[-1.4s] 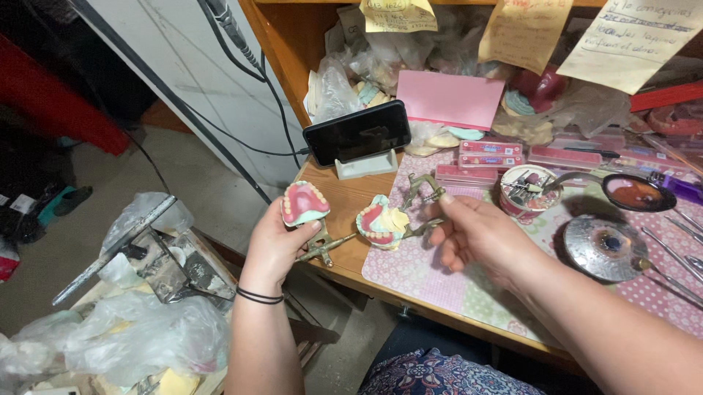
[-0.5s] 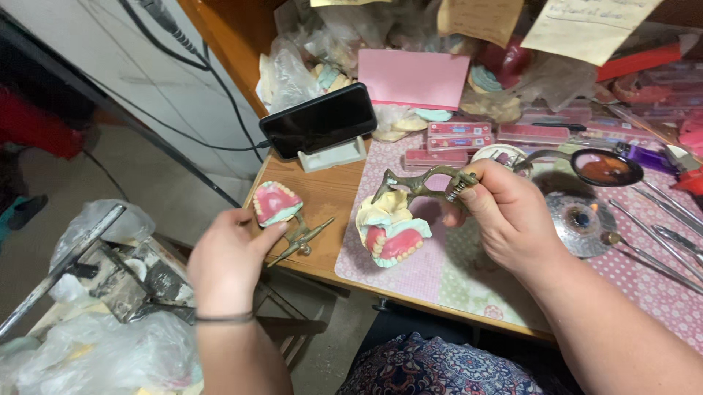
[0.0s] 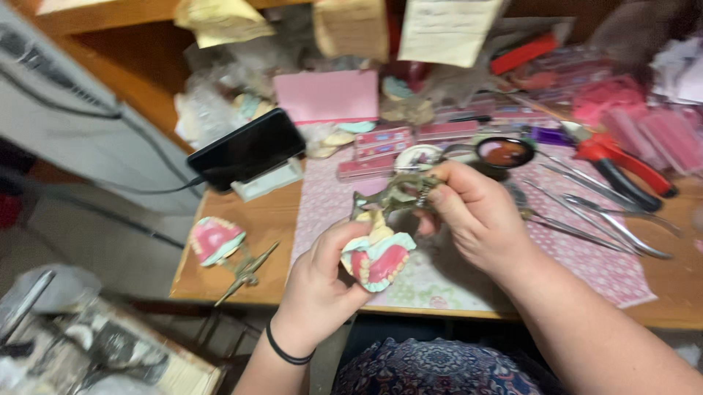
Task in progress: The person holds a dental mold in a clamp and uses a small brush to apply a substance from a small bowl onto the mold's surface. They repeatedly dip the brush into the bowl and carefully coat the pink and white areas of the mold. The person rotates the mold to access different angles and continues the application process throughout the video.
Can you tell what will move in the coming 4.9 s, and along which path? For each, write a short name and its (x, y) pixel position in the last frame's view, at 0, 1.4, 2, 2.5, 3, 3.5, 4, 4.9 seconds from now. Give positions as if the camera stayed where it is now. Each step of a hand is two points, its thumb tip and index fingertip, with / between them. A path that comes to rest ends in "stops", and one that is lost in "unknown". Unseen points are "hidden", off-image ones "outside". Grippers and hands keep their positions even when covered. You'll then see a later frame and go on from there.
lower denture mold on brass articulator frame: (379, 241) (424, 214) (424, 212) (427, 217) (425, 219) stops
thin metal wax spatula: (582, 236) (578, 217) (586, 177) (568, 211) (526, 252) (530, 255) (578, 184) (524, 258)
left hand: (379, 278)/(363, 229) (435, 253)/(406, 206) (433, 249)/(407, 204) (431, 250)/(413, 205) (422, 256)/(410, 205) stops
right hand: (430, 187)/(422, 201) (581, 211)/(546, 200) (589, 168)/(578, 170) (599, 206)/(578, 207) (542, 257)/(521, 248) (547, 261)/(525, 254) (593, 174)/(569, 172) (540, 266)/(513, 256)

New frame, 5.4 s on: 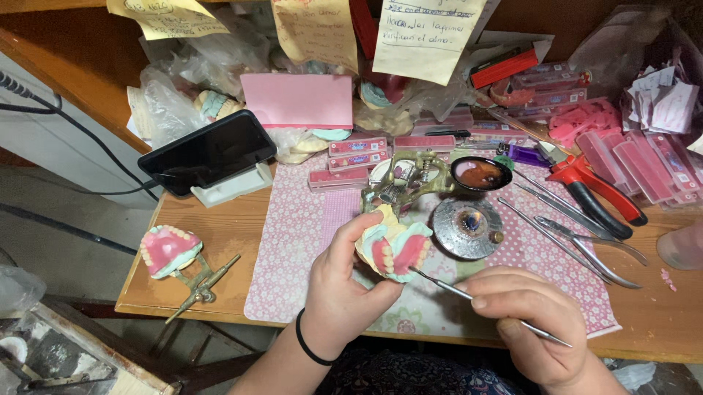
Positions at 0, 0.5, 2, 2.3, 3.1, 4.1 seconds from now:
thin metal wax spatula: (491, 307) (491, 307) (504, 304) (541, 241) (548, 241) (498, 280)
right hand: (508, 324)/(477, 309) (507, 328)/(477, 308) (518, 321)/(490, 307) (559, 236)/(528, 232) (559, 234)/(541, 232) (508, 288)/(485, 279)

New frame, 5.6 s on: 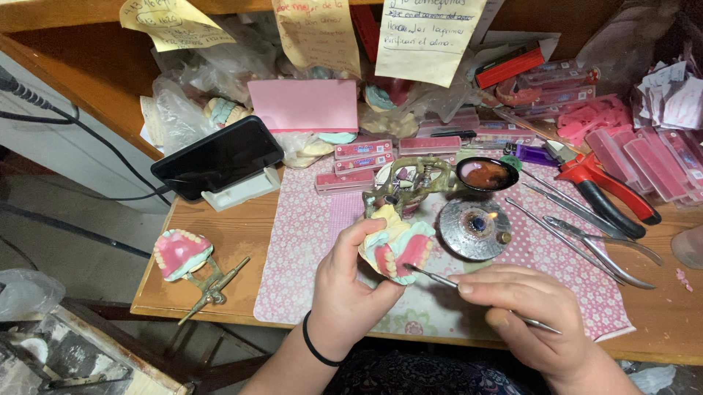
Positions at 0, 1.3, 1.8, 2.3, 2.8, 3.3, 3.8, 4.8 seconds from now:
thin metal wax spatula: (482, 300) (574, 220) (510, 270) (508, 280) (495, 283) (565, 225) (548, 242) (483, 284)
left hand: (406, 272)/(378, 226) (394, 281)/(385, 223) (394, 280)/(387, 220) (394, 281)/(387, 220) (394, 284)/(387, 220) (399, 278)/(386, 220) (393, 284)/(389, 220) (393, 282)/(389, 225)
right hand: (494, 315)/(464, 294) (582, 212)/(560, 206) (515, 279)/(491, 266) (517, 290)/(490, 274) (504, 296)/(476, 278) (565, 216)/(540, 210) (555, 240)/(529, 229) (489, 298)/(467, 279)

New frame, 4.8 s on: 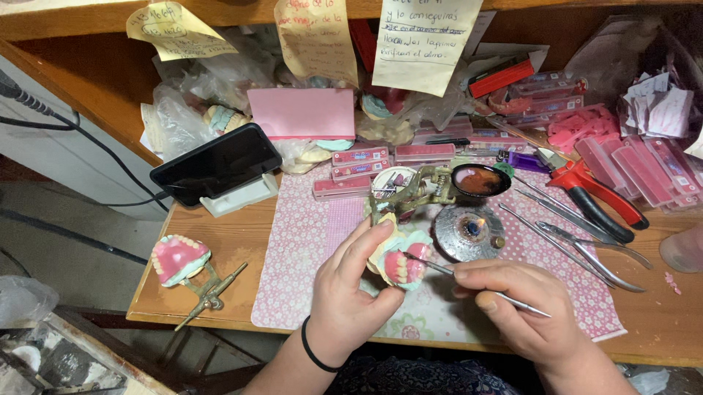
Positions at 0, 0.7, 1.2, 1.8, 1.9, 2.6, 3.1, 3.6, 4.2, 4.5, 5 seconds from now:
lower denture mold on brass articulator frame: (401, 241) (399, 240) (393, 238) (393, 239) (393, 239) (389, 239) (380, 237) (378, 235) (377, 233) (382, 234) (396, 241)
thin metal wax spatula: (478, 285) (490, 289) (552, 221) (478, 289) (478, 296) (519, 271) (543, 256) (548, 257) (549, 258) (546, 258) (479, 300)
left hand: (390, 285)/(386, 228) (389, 283)/(382, 228) (395, 284)/(373, 230) (393, 278)/(375, 235) (393, 278)/(373, 233) (395, 282)/(368, 233) (409, 274)/(329, 206) (404, 277)/(339, 205) (403, 281)/(337, 207) (404, 278)/(339, 207) (397, 277)/(358, 212)
right hand: (483, 299)/(462, 281) (497, 303)/(473, 285) (558, 213)/(536, 209) (483, 305)/(464, 286) (482, 312)/(462, 292) (532, 279)/(507, 265) (547, 246)/(527, 249) (550, 246)/(531, 246) (552, 247)/(533, 247) (549, 246)/(529, 247) (476, 313)/(456, 297)

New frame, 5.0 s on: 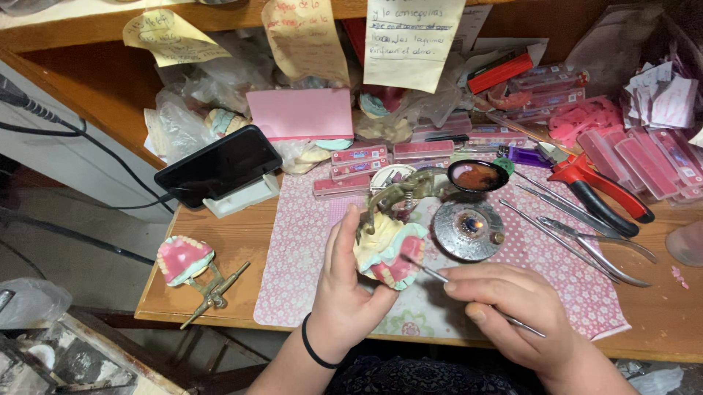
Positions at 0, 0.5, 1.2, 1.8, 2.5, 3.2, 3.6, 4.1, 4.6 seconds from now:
thin metal wax spatula: (472, 296) (465, 304) (474, 298) (461, 310) (512, 282) (518, 278) (466, 301) (457, 308) (459, 304)
left hand: (393, 275)/(352, 211) (388, 268)/(358, 211) (384, 277)/(357, 211) (397, 273)/(330, 206) (403, 274)/(330, 213) (404, 272)/(338, 215) (400, 271)/(347, 215) (398, 271)/(346, 215) (400, 271)/(337, 207)
right hand: (470, 310)/(450, 294) (460, 317)/(441, 297) (471, 310)/(452, 292) (468, 340)/(444, 310) (510, 301)/(499, 277) (526, 287)/(504, 272) (465, 317)/(447, 299) (459, 334)/(438, 301) (461, 330)/(443, 303)

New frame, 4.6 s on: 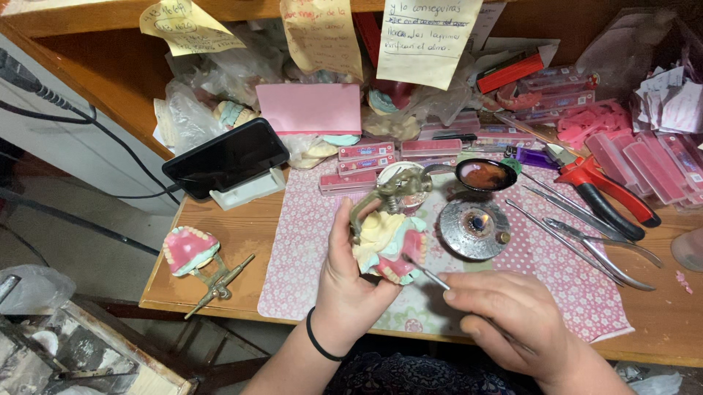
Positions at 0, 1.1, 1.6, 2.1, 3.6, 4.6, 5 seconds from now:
thin metal wax spatula: (466, 302) (543, 245) (562, 236) (471, 299) (465, 303) (544, 253) (549, 254)
left hand: (407, 267)/(345, 201) (405, 267)/(336, 208) (405, 269)/(350, 216) (399, 270)/(357, 225) (395, 268)/(359, 219) (406, 271)/(374, 236) (398, 268)/(373, 227)
right hand: (467, 327)/(449, 300) (533, 244)/(527, 228) (568, 235)/(546, 221) (473, 320)/(451, 293) (474, 331)/(449, 303) (548, 247)/(529, 245) (548, 248)/(530, 247)

